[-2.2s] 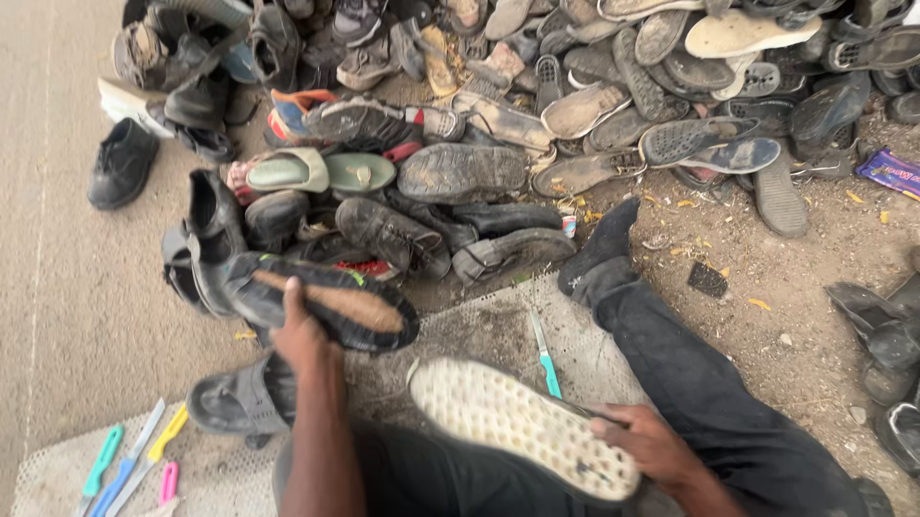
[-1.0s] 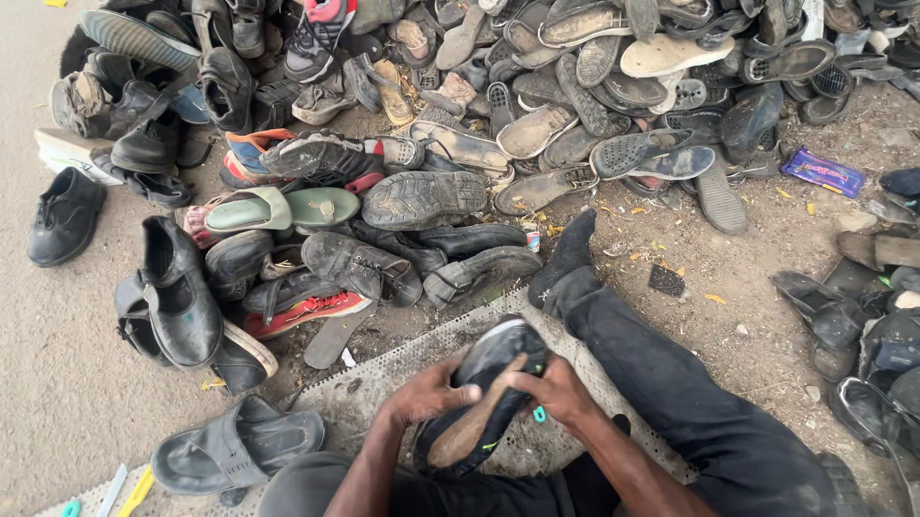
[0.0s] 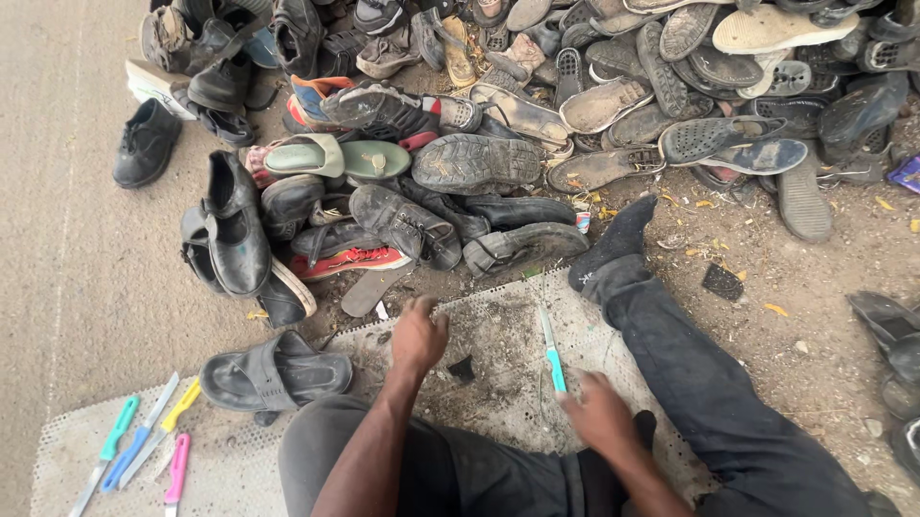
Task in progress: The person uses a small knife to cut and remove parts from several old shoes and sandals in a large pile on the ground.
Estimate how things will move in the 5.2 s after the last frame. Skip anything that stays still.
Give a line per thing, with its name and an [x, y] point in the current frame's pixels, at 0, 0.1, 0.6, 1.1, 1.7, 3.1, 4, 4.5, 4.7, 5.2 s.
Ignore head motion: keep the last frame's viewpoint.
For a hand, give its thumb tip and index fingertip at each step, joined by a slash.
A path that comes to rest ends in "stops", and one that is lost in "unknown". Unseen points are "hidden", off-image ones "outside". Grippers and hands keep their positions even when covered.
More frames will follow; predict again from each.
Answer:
teal-handled knife: [552, 350] [552, 350] [556, 351] [563, 341] [531, 382] [511, 357] [496, 355] [511, 380] [506, 363] [511, 384]
dusty grey lace-up shoe: [525, 248] [525, 248] [538, 243] [486, 307] [481, 309] [492, 310] [494, 308] [506, 324] stops
left hand: [443, 314]/[432, 299] [450, 314]/[440, 298] [501, 252]/[495, 227] [458, 328]/[434, 319] [464, 356]/[454, 332] [473, 354]/[463, 353] [473, 358]/[470, 350] [475, 360]/[470, 363] [477, 364]/[474, 358] [485, 363]/[476, 362]
right hand: [557, 395]/[576, 371] [546, 387]/[564, 362] [561, 383]/[569, 365] [561, 364]/[572, 355] [536, 395]/[538, 372] [523, 367]/[527, 369] [507, 379]/[510, 366] [516, 397]/[520, 388] [514, 381]/[515, 373] [513, 400]/[519, 394]

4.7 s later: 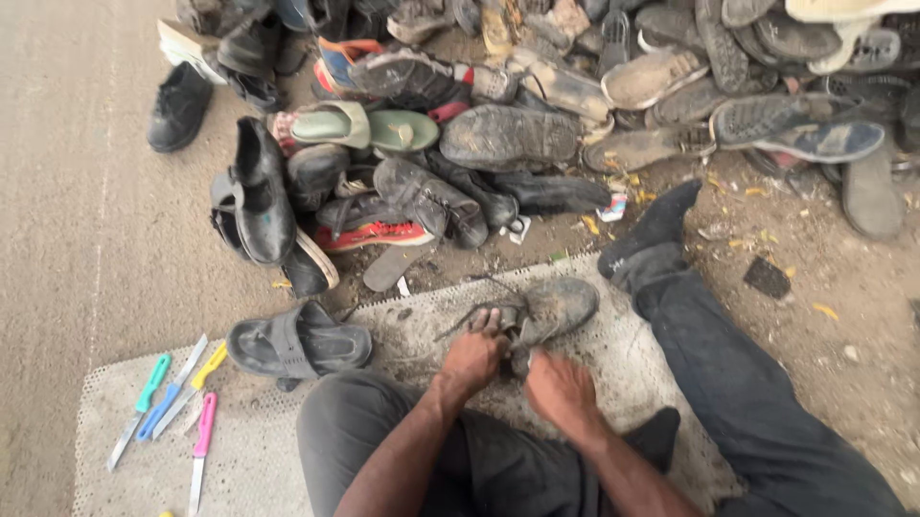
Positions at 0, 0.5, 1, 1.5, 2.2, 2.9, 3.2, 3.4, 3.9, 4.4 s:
teal-handled knife: [532, 355] [537, 376] [528, 360] [525, 374] [542, 370] [538, 361] [527, 375] [520, 385] [545, 365] [564, 368]
dusty grey lace-up shoe: [538, 314] [539, 316] [542, 313] [533, 290] [525, 281] [525, 278] [528, 285] [529, 280] [526, 287] [485, 347]
left hand: [503, 352]/[501, 346] [511, 352]/[503, 350] [507, 344]/[499, 346] [528, 324]/[520, 312] [548, 316]/[533, 311] [547, 331]/[543, 331] [550, 335]/[547, 339] [556, 329]/[555, 321] [536, 343]/[544, 331] [565, 348]/[551, 343]
right hand: [540, 374]/[542, 366] [538, 393]/[545, 387] [525, 365]/[528, 370] [522, 382]/[520, 389] [548, 379]/[540, 382] [537, 374]/[530, 374] [530, 368]/[521, 374] [520, 387]/[510, 395] [544, 373]/[537, 379] [567, 373]/[567, 390]

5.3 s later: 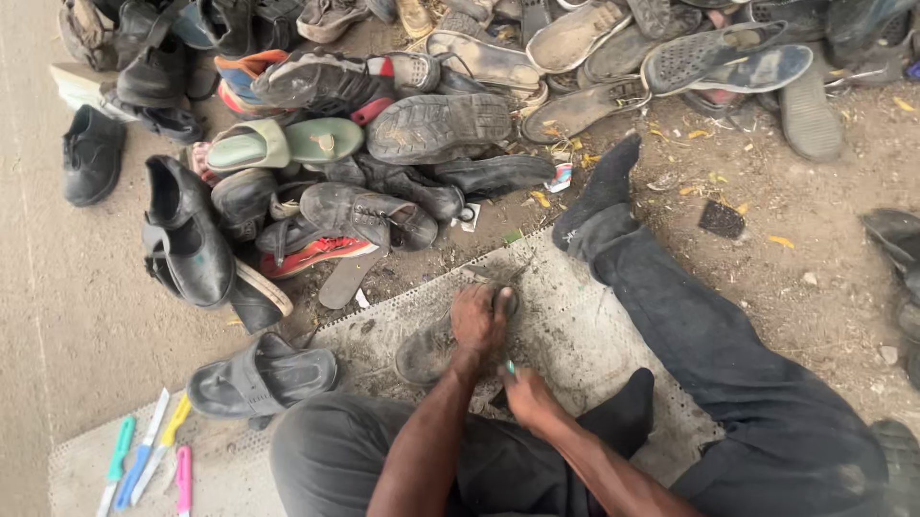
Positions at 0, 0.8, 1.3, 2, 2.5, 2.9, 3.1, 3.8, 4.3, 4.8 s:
teal-handled knife: [510, 368] [497, 347] [502, 364] [498, 382] [501, 384] [494, 404] [500, 387] [506, 412] [506, 423] [515, 405]
dusty grey lace-up shoe: [448, 339] [464, 330] [463, 335] [457, 327] [462, 327] [464, 325] [464, 318] [474, 330] [474, 327] [479, 324]
left hand: [505, 291]/[498, 291] [495, 304]/[488, 301] [495, 299]/[489, 295] [489, 288]/[485, 289] [481, 278]/[477, 285] [475, 274]/[471, 280] [470, 270]/[466, 267] [499, 304]/[469, 283] [496, 294]/[464, 282] [480, 287]/[451, 296]
right hand: [501, 372]/[508, 388] [492, 349]/[497, 361] [498, 376]/[502, 395] [493, 393]/[500, 409] [502, 397]/[502, 417] [483, 408]/[487, 420] [494, 388]/[501, 416] [506, 426]/[515, 452] [505, 435]/[515, 458] [504, 419]/[509, 441]

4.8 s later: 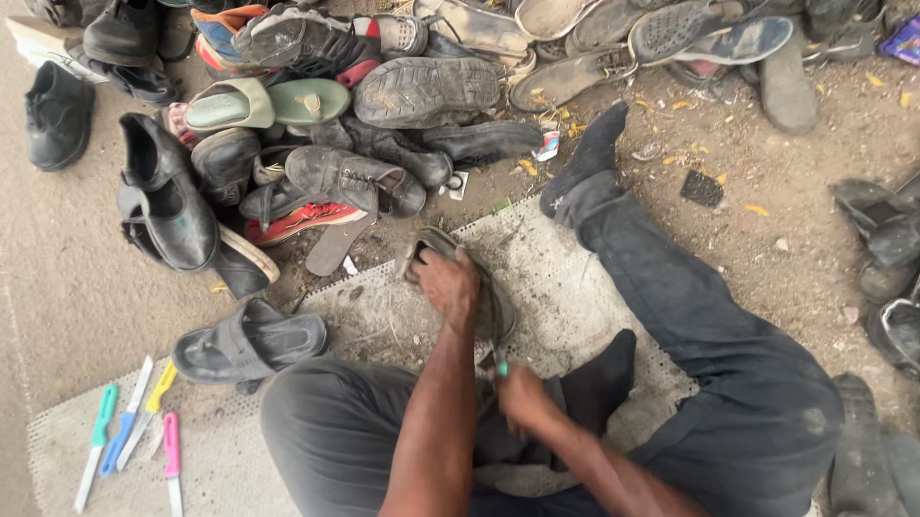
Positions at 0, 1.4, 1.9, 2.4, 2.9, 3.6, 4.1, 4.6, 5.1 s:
teal-handled knife: [500, 363] [525, 311] [519, 326] [512, 290] [505, 304] [490, 314] [499, 317] [496, 330] [490, 329]
left hand: [465, 251]/[436, 261] [493, 316]/[470, 255] [498, 318]/[473, 258] [506, 258]/[482, 223] [508, 252]/[491, 237] [507, 249]/[485, 234] [490, 247]/[452, 231] [491, 260]/[459, 216] [490, 267]/[467, 223]
right hand: [490, 376]/[495, 397] [525, 327]/[529, 328] [512, 334]/[520, 340] [508, 298]/[519, 302] [504, 314]/[511, 327] [488, 325]/[496, 350] [501, 326]/[509, 338] [494, 340]/[497, 351] [484, 329]/[490, 342]

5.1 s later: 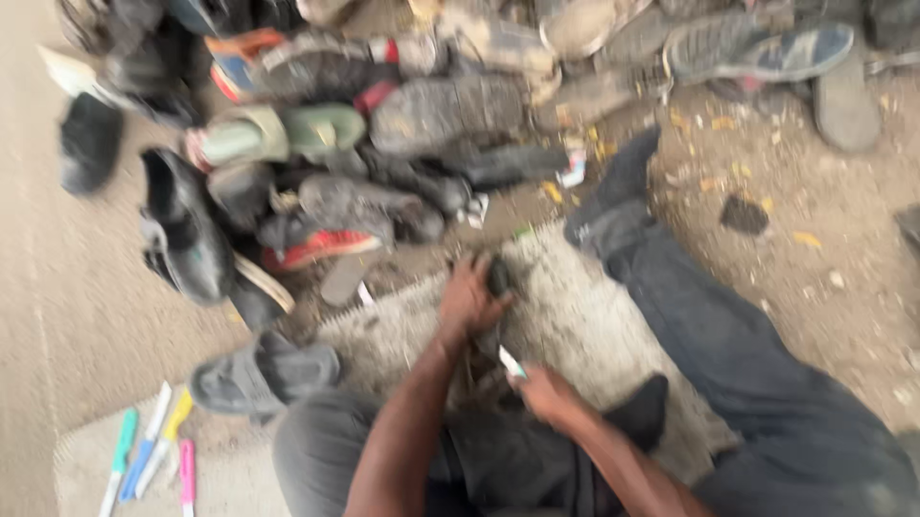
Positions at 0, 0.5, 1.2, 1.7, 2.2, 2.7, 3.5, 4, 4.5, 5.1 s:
teal-handled knife: [512, 363] [504, 373] [515, 363] [534, 388] [542, 353] [568, 354] [564, 326] [535, 146] [458, 189] [525, 360]
dusty grey lace-up shoe: [486, 319] [492, 322] [482, 320] [485, 314] [465, 305] [478, 322] [526, 341] hidden hidden hidden
worn black shoe: [427, 181] [427, 181] [427, 181] [427, 181] [427, 181] [427, 181] [427, 181] [427, 181] [419, 182] [476, 320]
left hand: [513, 298]/[488, 250] [520, 292]/[493, 248] [486, 283]/[446, 243] [481, 264]/[444, 241] [332, 228]/[299, 252] [735, 390]/[729, 350] [477, 360]/[477, 373] [475, 335]/[465, 327] [482, 331]/[473, 323] [479, 327]/[442, 296]
right hand: [506, 364]/[512, 377] [501, 381]/[512, 391] [519, 365]/[527, 374] [546, 403]/[552, 408] [541, 369]/[548, 379] [556, 374]/[559, 380] [551, 343]/[548, 336] [522, 155]/[527, 139] [456, 208]/[472, 198] [493, 367]/[514, 359]

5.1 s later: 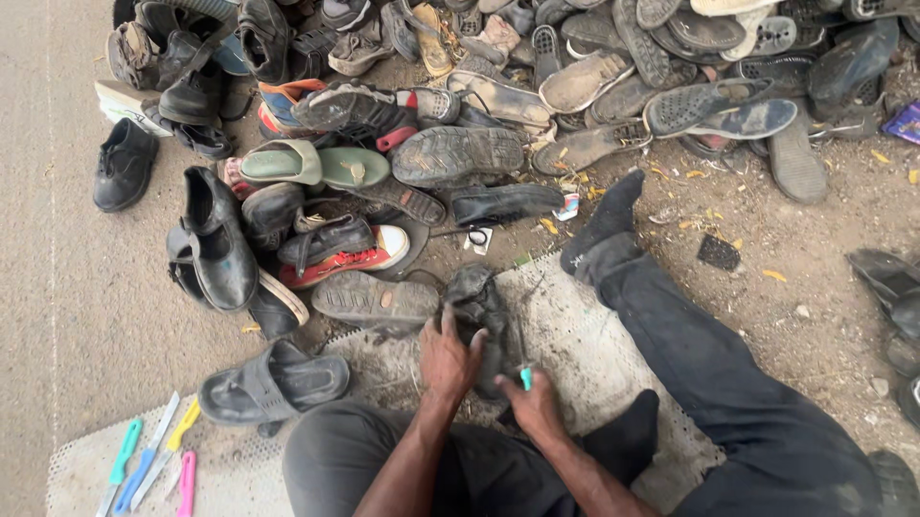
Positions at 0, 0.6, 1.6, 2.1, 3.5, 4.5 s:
teal-handled knife: [525, 371] [532, 342] [506, 308] [498, 307] [522, 379] hidden
worn black shoe: [484, 327] [473, 327] [481, 320] [483, 327] [488, 364] [476, 333]
left hand: [486, 334]/[452, 307] [495, 334]/[472, 294] [476, 291]/[477, 266] [482, 294]/[483, 270] [475, 291]/[485, 285] [486, 287]/[447, 279]
right hand: [495, 376]/[514, 370] [538, 354]/[531, 361] [514, 319]/[513, 321] [510, 320]/[508, 334] [524, 364]/[519, 359] [498, 353]/[499, 337]

